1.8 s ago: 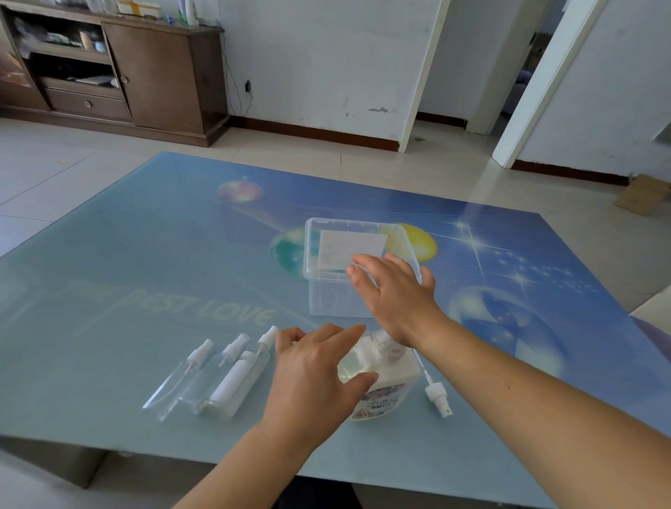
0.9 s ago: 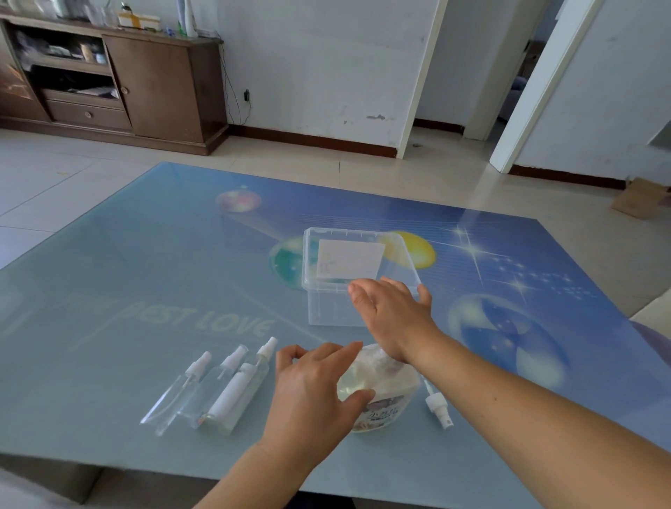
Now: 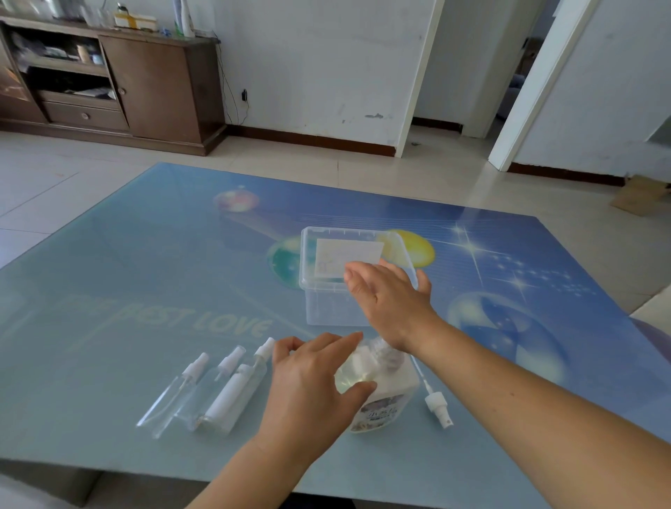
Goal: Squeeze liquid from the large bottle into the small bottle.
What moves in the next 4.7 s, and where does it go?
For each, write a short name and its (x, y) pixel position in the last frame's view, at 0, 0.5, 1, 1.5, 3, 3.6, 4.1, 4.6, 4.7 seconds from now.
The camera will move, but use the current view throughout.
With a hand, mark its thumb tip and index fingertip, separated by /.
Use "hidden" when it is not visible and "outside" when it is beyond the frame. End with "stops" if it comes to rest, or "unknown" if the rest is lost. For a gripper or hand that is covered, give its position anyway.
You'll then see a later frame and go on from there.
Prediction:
left hand: (375, 381)/(365, 340) (376, 388)/(367, 343) (374, 393)/(365, 349) (376, 387)/(367, 346) (376, 388)/(369, 344) (376, 390)/(370, 347) (378, 393)/(372, 352) (381, 386)/(374, 345) (380, 388)/(375, 347)
right hand: (349, 269)/(344, 264) (351, 268)/(345, 263) (350, 281)/(345, 282) (349, 282)/(346, 286) (353, 274)/(353, 270) (354, 277)/(354, 271) (356, 280)/(355, 281) stops

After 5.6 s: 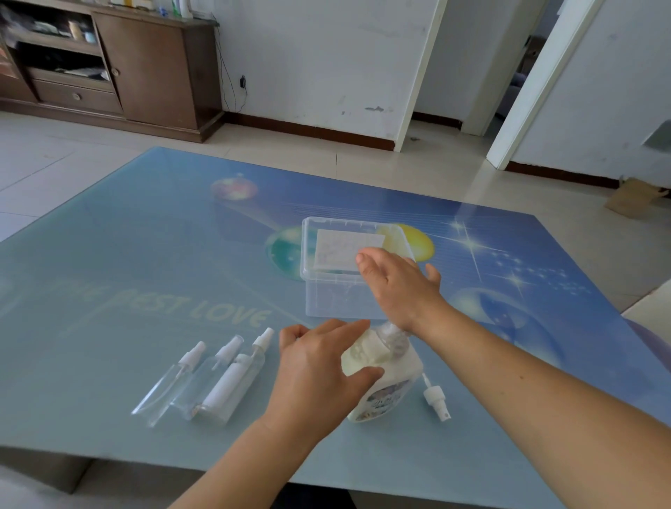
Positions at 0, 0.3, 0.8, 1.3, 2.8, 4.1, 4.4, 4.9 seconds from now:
small clear bottle: (359, 355) (358, 367) (364, 363) (361, 360) (362, 364) (367, 372) (366, 368) (361, 369)
left hand: (382, 372)/(376, 331) (382, 382)/(378, 340) (389, 383)/(381, 344) (385, 373)/(379, 332) (386, 377)/(379, 335) (393, 395)/(377, 361) (391, 390)/(380, 354) (385, 389)/(376, 352)
right hand: (360, 252)/(355, 253) (362, 268)/(356, 273) (365, 265)/(362, 264) (359, 258)/(357, 255) (360, 262)/(358, 264) (362, 259)/(360, 265) (361, 265)/(361, 270) (363, 265)/(361, 268)

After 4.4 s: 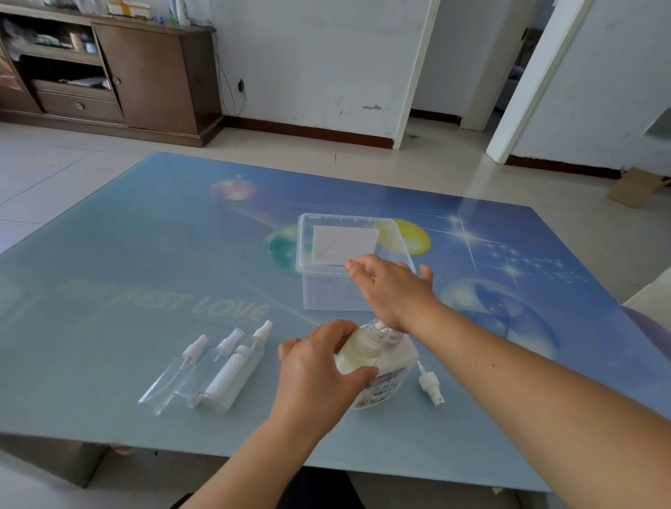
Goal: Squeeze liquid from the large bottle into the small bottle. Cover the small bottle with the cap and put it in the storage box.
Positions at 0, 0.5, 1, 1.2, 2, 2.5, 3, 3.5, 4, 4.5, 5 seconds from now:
small clear bottle: (356, 351) (352, 353) (351, 352) (362, 360) (407, 397) (399, 391) (384, 375) (328, 363) (305, 370) (323, 380) (320, 378)
white spray cap with tube: (430, 384) (430, 384) (430, 384) (430, 384) (431, 380) (432, 377) (480, 310) (470, 316) (435, 313) (347, 349) (346, 341)
left hand: (380, 371)/(369, 338) (374, 370)/(366, 337) (370, 370)/(357, 337) (382, 376)/(362, 338) (425, 410)/(405, 368) (420, 406)/(396, 364) (404, 385)/(384, 352) (348, 366)/(323, 337) (328, 375)/(305, 345) (347, 386)/(329, 354) (347, 387)/(331, 360)
right hand: (352, 256)/(353, 261) (354, 256)/(354, 259) (399, 235)/(382, 256) (429, 262)/(422, 284) (423, 373)/(431, 349) (430, 374)/(437, 354) (456, 304)/(475, 295) (477, 307)/(448, 300) (415, 318)/(416, 303) (339, 355)/(322, 336) (330, 364)/(324, 322)

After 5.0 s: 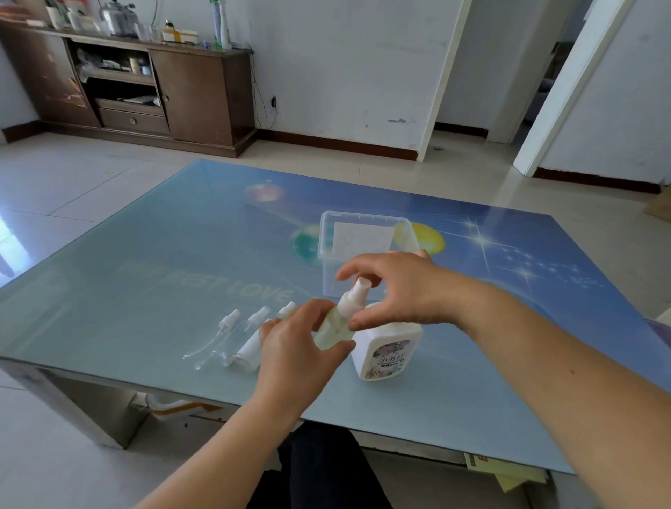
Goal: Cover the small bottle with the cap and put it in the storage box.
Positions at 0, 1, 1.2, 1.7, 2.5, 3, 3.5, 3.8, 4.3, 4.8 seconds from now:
small clear bottle: (332, 331) (335, 327) (337, 326) (334, 319) (334, 315) (331, 295) (347, 211) (341, 234) (334, 243) (333, 246)
white spray cap with tube: (353, 298) (354, 292) (355, 291) (350, 284) (342, 271) (339, 255) (355, 177) (349, 204) (338, 218) (334, 221)
left hand: (354, 341)/(341, 315) (357, 336)/(343, 310) (359, 335)/(343, 310) (358, 325)/(340, 303) (352, 318)/(338, 289) (351, 296)/(336, 271) (339, 218)/(348, 190) (320, 218)/(333, 203) (315, 226)/(328, 218) (295, 239)/(307, 227)
right hand: (340, 315)/(337, 287) (335, 308)/(346, 289) (340, 310)/(343, 293) (330, 304)/(339, 289) (324, 285)/(329, 270) (320, 272)/(325, 258) (341, 187)/(347, 181) (341, 213)/(347, 211) (331, 223)/(335, 222) (336, 220)/(343, 210)

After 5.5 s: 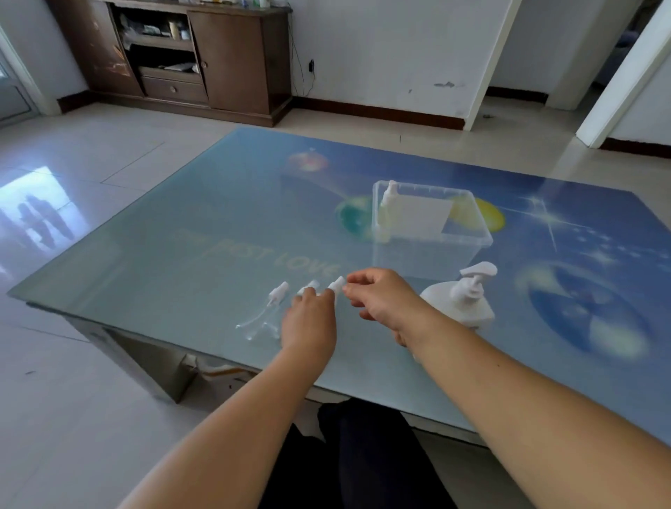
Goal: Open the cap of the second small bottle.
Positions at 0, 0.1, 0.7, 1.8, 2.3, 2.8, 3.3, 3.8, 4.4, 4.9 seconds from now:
small clear bottle with white label: (322, 297) (321, 298) (336, 320) (352, 321) (359, 322) (365, 324) (364, 320) (357, 317) (383, 314) (398, 319)
white spray cap with tube: (335, 284) (335, 286) (343, 296) (396, 301) (413, 313) (419, 317) (421, 313) (455, 293) (576, 282) (510, 366)
left hand: (322, 312)/(326, 288) (318, 316)/(325, 292) (327, 336)/(324, 289) (364, 334)/(359, 291) (366, 343)/(370, 300) (372, 342)/(378, 300) (373, 344)/(377, 301) (369, 333)/(366, 291) (407, 330)/(399, 297) (428, 338)/(420, 303)
right hand: (342, 286)/(342, 280) (344, 294)/(346, 289) (344, 318)/(357, 306) (373, 304)/(376, 302) (386, 311)/(389, 306) (394, 317)/(393, 310) (395, 312)/(396, 302) (423, 294)/(426, 282) (542, 280)/(567, 269) (498, 362)/(502, 349)

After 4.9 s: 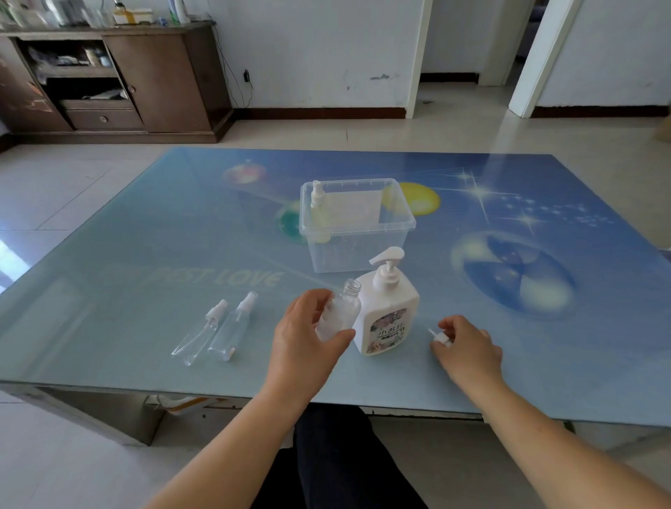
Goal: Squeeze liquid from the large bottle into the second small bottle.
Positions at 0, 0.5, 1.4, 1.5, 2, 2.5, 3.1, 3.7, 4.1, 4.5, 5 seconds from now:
small clear bottle with white label: (337, 315) (347, 304) (352, 289) stops
left hand: (353, 329)/(338, 297) (360, 319)/(348, 287) (361, 305)/(353, 268) (362, 304)/(352, 267) (362, 308)/(351, 269) (360, 307)/(349, 269) (361, 309)/(348, 269) (355, 311)/(346, 271) (357, 306)/(347, 264) (358, 313)/(347, 273) (355, 313)/(348, 271)
right hand: (438, 336)/(441, 323) (387, 186)/(388, 193) (357, 200)/(371, 228) (359, 200)/(375, 225) (354, 206)/(374, 197) (345, 207)/(364, 191) (345, 206)/(359, 195) (346, 205)/(359, 201) (346, 197)/(360, 189) (345, 205)/(357, 203) (345, 205)/(358, 210)

